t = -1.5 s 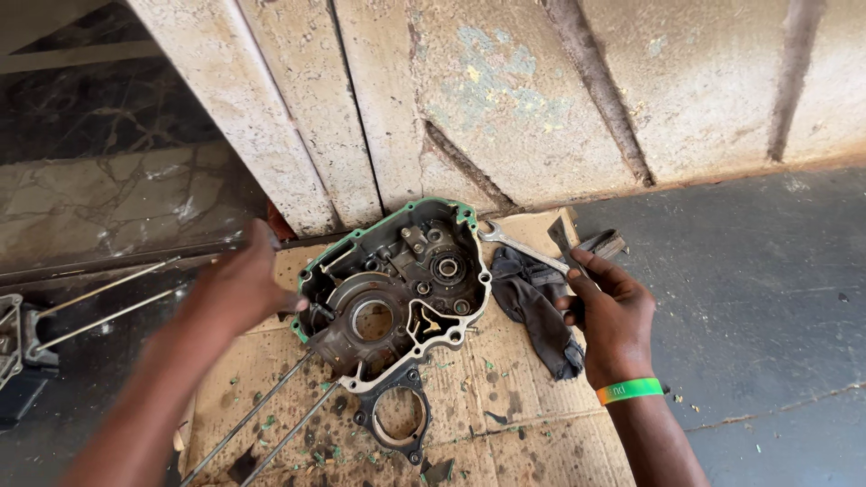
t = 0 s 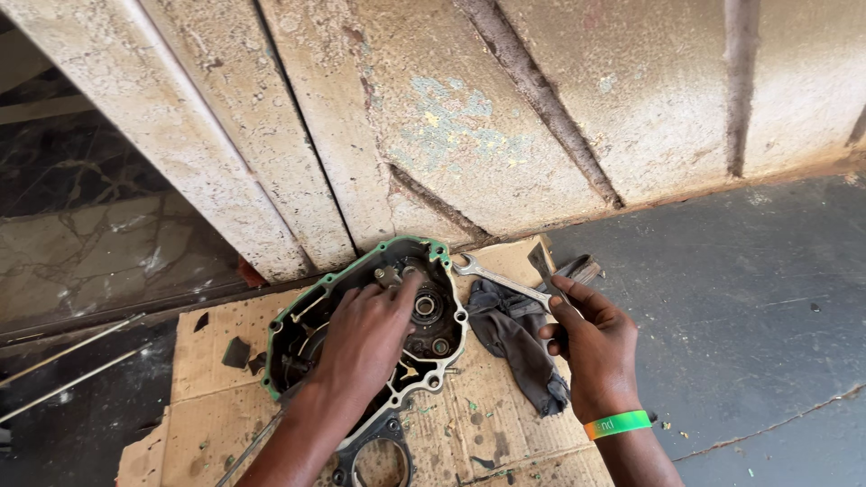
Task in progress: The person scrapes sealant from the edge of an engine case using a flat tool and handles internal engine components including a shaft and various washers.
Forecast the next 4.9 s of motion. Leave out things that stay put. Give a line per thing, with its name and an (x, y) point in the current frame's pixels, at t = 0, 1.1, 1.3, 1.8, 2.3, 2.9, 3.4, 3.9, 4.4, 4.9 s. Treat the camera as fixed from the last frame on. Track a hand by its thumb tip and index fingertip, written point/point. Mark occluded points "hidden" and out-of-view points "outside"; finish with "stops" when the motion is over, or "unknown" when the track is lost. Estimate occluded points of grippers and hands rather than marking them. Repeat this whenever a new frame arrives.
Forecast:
small flat metal scraper blade: (544, 268) (544, 271) (578, 262) (601, 252) (602, 259) (607, 271) (610, 279) hidden hidden hidden
dark grey rag: (517, 338) (517, 338) (517, 338) (506, 326) (501, 372) (519, 334) (562, 308) (456, 300) (355, 293) (350, 299)
left hand: (397, 311)/(411, 272) (224, 281)/(205, 288) (279, 261)/(267, 233) (537, 385)/(528, 364) (512, 432)/(502, 396) (501, 341)/(515, 327) (525, 331)/(514, 272) (270, 288)/(268, 293) (297, 343)/(306, 347) (296, 341)/(305, 346)
right hand: (556, 301)/(555, 282) (560, 312)/(562, 294) (586, 299)/(592, 280) (609, 286)/(614, 267) (610, 289)/(609, 267) (548, 321)/(522, 307) (625, 315)/(619, 269) unknown

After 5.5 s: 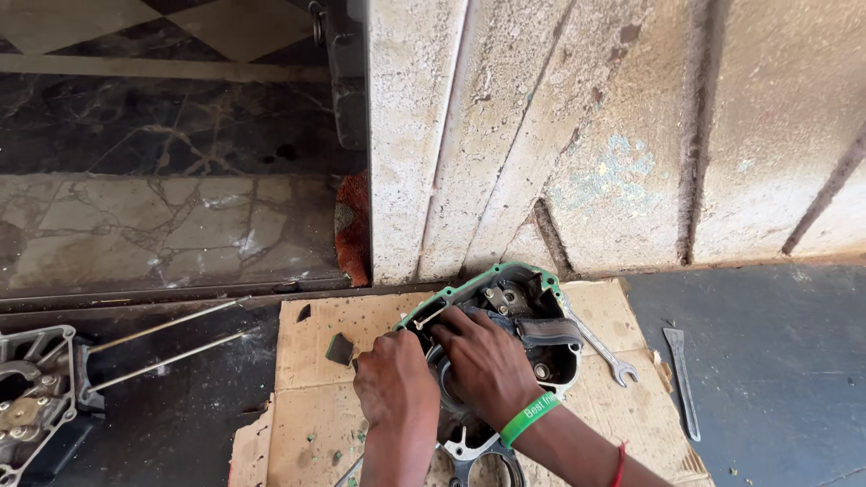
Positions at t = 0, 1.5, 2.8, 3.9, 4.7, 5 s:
dark grey rag: (490, 327) (482, 334) (444, 336) (433, 324) stops
left hand: (410, 361)/(404, 355) (380, 362)/(389, 353) (381, 335)/(381, 333) (390, 343)/(382, 337) (390, 333)/(378, 334) (379, 337)/(377, 337)
right hand: (456, 369)/(437, 326) (443, 323)/(441, 316) (446, 386)/(441, 391) (405, 401)/(436, 378) (398, 387)/(412, 340) (408, 381)/(403, 341)

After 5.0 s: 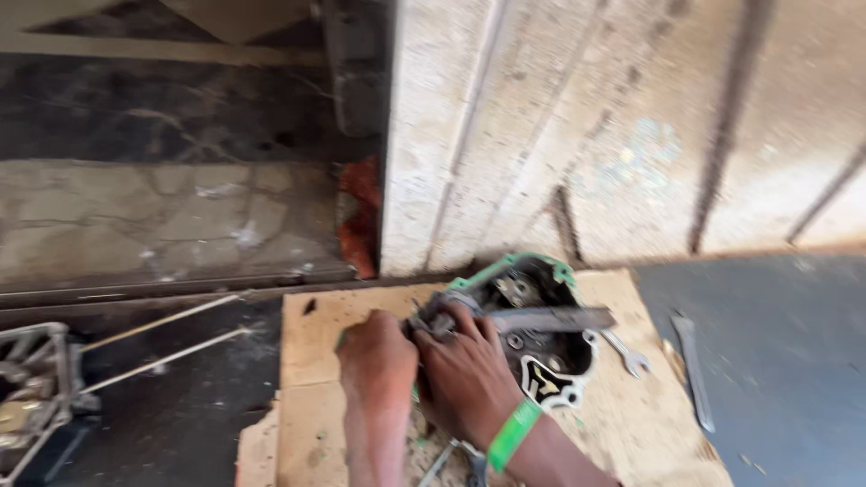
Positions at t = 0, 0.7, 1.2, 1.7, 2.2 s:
dark grey rag: (453, 319) (453, 330) (448, 338) (441, 320) (524, 269)
right hand: (428, 380)/(421, 340) (438, 404)/(437, 361) (453, 399)/(427, 363) (450, 343)/(429, 322) (516, 296)/(507, 272)

